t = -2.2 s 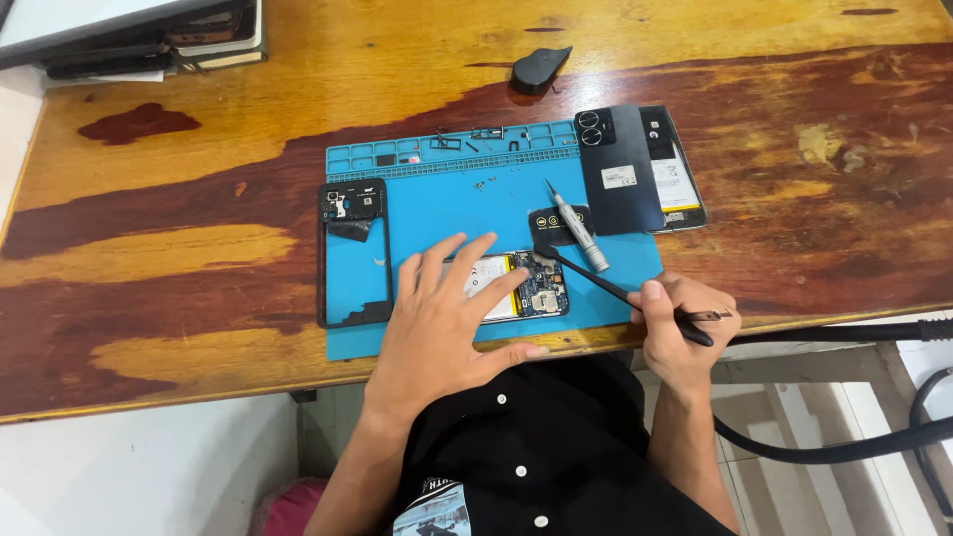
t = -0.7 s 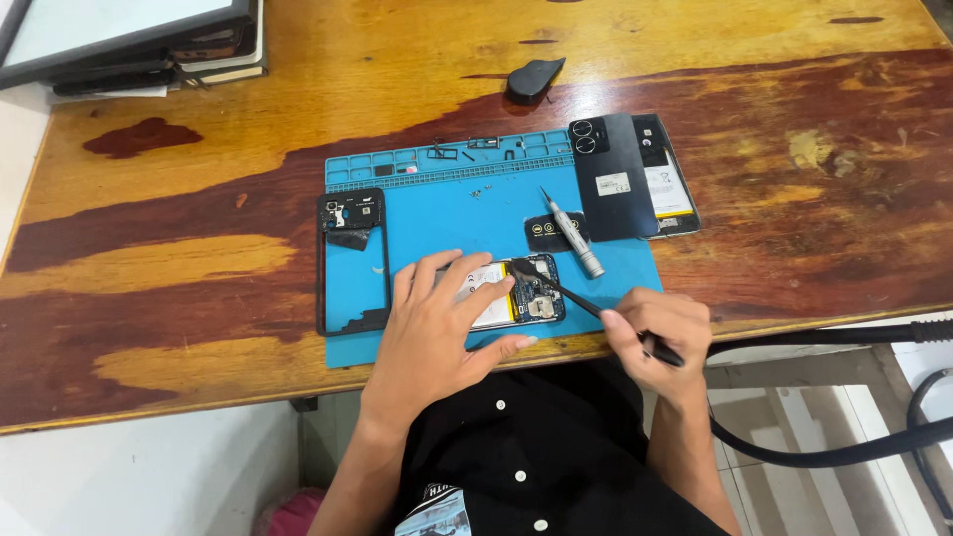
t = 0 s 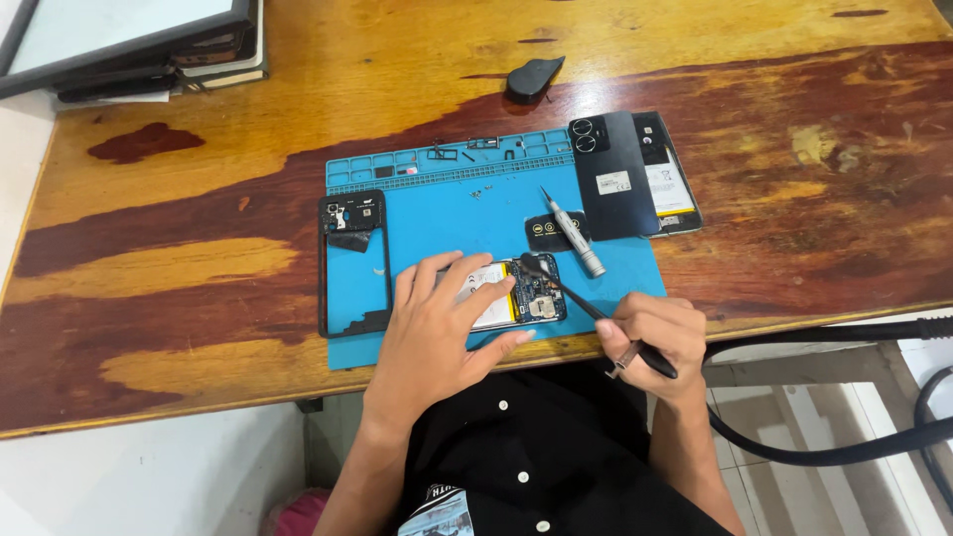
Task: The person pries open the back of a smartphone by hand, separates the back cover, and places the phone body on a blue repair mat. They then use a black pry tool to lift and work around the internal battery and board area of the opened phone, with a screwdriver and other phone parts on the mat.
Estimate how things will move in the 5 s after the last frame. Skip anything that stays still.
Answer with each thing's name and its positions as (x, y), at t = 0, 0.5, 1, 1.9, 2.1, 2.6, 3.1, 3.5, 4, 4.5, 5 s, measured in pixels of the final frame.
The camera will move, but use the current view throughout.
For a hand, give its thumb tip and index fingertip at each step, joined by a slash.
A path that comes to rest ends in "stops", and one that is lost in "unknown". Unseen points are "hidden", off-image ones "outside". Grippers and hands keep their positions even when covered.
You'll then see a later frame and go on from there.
black long-handled brush tool: (597, 314) (586, 310) (615, 307) stops
thin metal tweezers: (625, 359) (617, 343) (674, 333) (679, 327) stops
left hand: (528, 339)/(508, 282) (531, 342)/(508, 282) (533, 352)/(511, 279) (540, 355)/(509, 274) (536, 357)/(511, 280) (534, 359)/(508, 276) (534, 356)/(511, 282) (531, 353)/(511, 281) (535, 356)/(508, 283) (549, 376)/(506, 281) (546, 369)/(508, 282)
right hand: (598, 316)/(624, 337) (593, 319)/(610, 335) (637, 298)/(643, 330) (640, 295)/(649, 333) stops

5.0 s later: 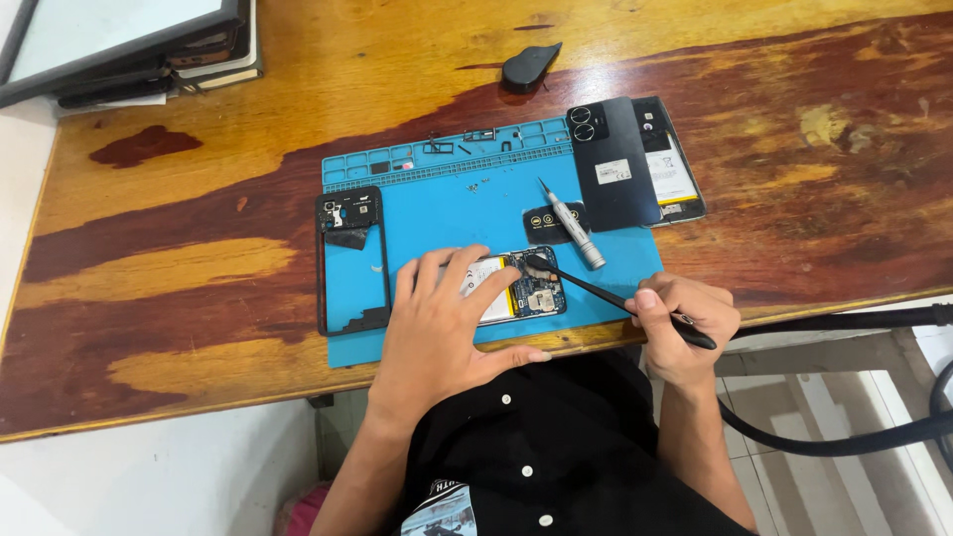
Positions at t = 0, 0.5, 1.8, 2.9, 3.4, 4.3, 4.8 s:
thin metal tweezers: (683, 317) (685, 320) (698, 326) (699, 325) (701, 320) (713, 323) (714, 322)
left hand: (546, 361)/(507, 275) (543, 367)/(509, 276) (543, 363)/(506, 275) (539, 352)/(513, 302) stops
right hand: (644, 286)/(653, 324) (644, 288)/(654, 328) (656, 290)/(657, 327) (656, 292)/(657, 326) (658, 288)/(659, 321) (668, 294)/(659, 319) (668, 291)/(659, 317)

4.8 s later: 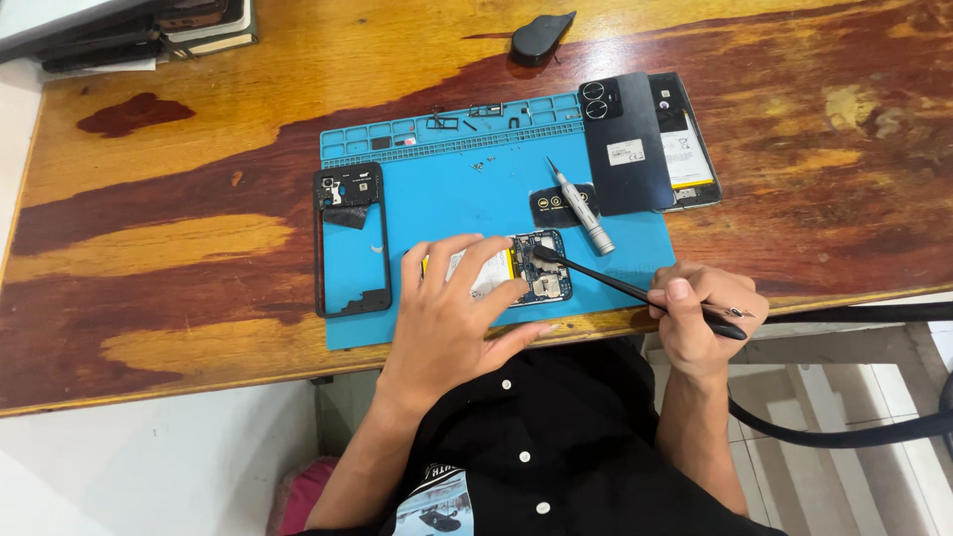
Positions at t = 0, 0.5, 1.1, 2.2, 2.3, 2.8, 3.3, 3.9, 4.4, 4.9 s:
left hand: (546, 332)/(520, 289) (550, 337)/(520, 297) (556, 351)/(516, 288) (553, 359)/(518, 294) (554, 361)/(517, 292) (561, 361)/(521, 282) (562, 369)/(519, 297) (564, 351)/(522, 294) (566, 347)/(525, 297) (555, 339)/(519, 292)

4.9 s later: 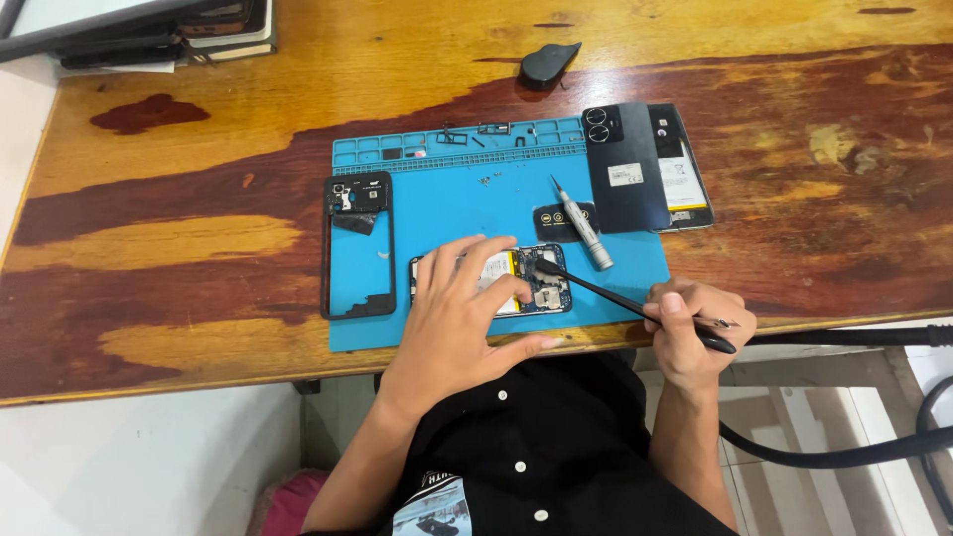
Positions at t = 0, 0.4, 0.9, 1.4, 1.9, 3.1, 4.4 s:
black long-handled brush tool: (633, 305) (632, 306) (632, 305) (625, 292) (602, 301) (613, 302) (620, 325)
thin metal tweezers: (713, 322) (711, 322) (709, 320) (694, 303) (663, 323) (707, 316) (697, 358)
left hand: (552, 346)/(519, 300) (553, 342)/(523, 299) (551, 338)/(521, 300) (555, 348)/(516, 310) (549, 334)/(508, 251) (547, 332)/(510, 263) (546, 328)/(506, 252)
right hand: (671, 292)/(661, 318) (666, 294)/(660, 323) (665, 292)/(661, 324) (655, 280)/(654, 315) (623, 304)/(639, 330) (645, 295)/(651, 325) (640, 310)/(659, 340)

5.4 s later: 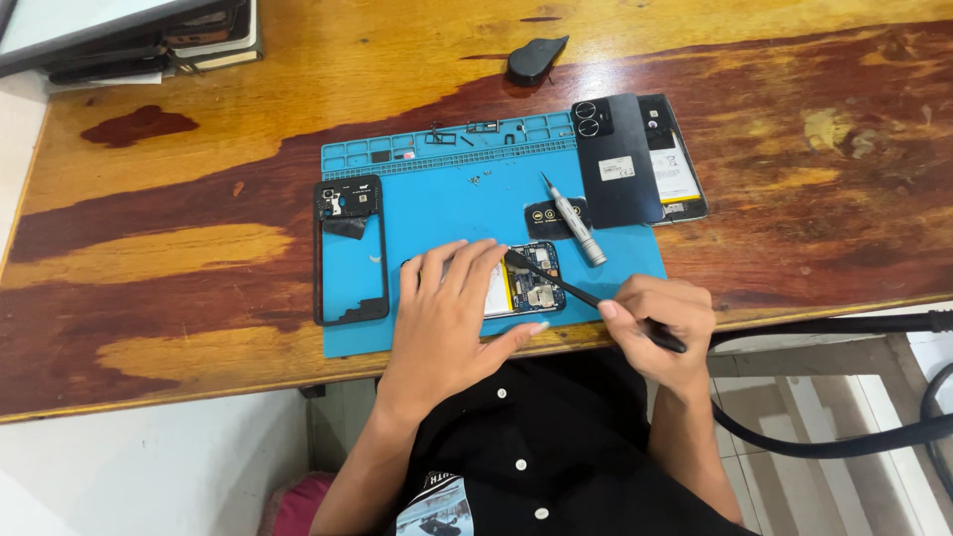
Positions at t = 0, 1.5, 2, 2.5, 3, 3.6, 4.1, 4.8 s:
black long-handled brush tool: (594, 302) (616, 322) (632, 316) (643, 302) (641, 302) (635, 314) (618, 321) (614, 309)
thin metal tweezers: (651, 328) (688, 350) (748, 334) (774, 322) (770, 323) (763, 323) (719, 330) (712, 350)
left hand: (542, 329)/(498, 248) (543, 329)/(498, 250) (554, 357)/(513, 269) (549, 351)/(511, 289) (544, 343)/(514, 305) (544, 341)/(505, 323) (545, 336)/(507, 298) (546, 337)/(505, 308)
right hand: (608, 305)/(636, 332) (627, 320)/(658, 339) (666, 304)/(672, 331) (683, 288)/(678, 314) (679, 285)/(674, 313) (684, 295)/(661, 320) (661, 309)/(647, 332) (634, 305)/(635, 322)

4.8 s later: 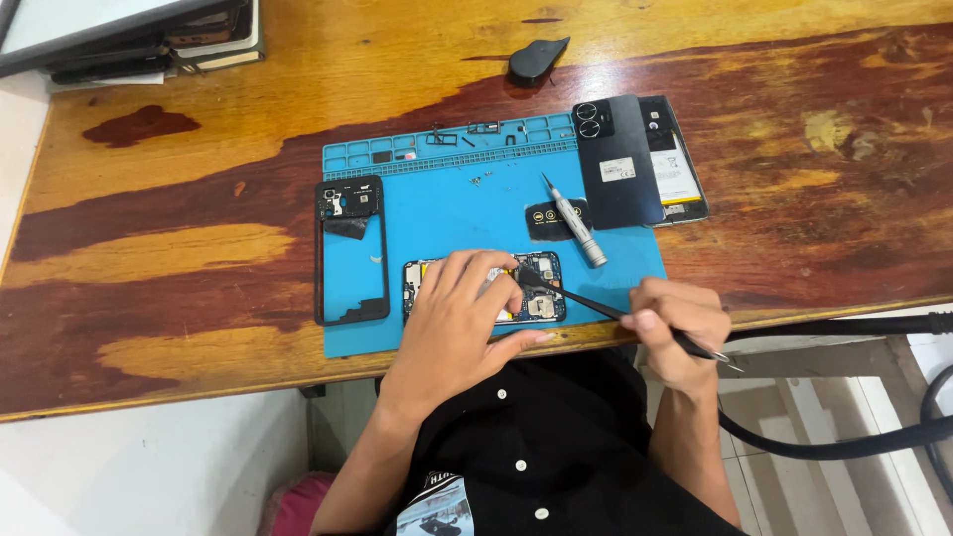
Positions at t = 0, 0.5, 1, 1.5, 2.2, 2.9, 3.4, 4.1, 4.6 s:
black long-handled brush tool: (615, 313) (599, 308) (613, 307) (615, 312) (634, 308) (626, 299) (632, 311) (636, 323) (624, 312)
thin metal tweezers: (712, 354) (672, 350) (686, 365) (709, 354) (730, 364) (696, 322) (728, 359) (735, 359) (741, 351)
left hand: (548, 341)/(506, 311) (548, 340)/(508, 307) (546, 337)/(507, 306) (544, 339)/(507, 306) (545, 337)/(506, 305) (545, 336)/(506, 304) (545, 336)/(506, 304) (545, 334)/(506, 305) (544, 330)/(491, 252)
right hand: (635, 309)/(636, 326) (622, 309)/(627, 324) (639, 306)/(640, 321) (644, 306)/(640, 324) (658, 291)/(651, 318) (651, 282)/(651, 315) (657, 296)/(659, 326) (670, 313)/(660, 331) (653, 298)/(657, 326)

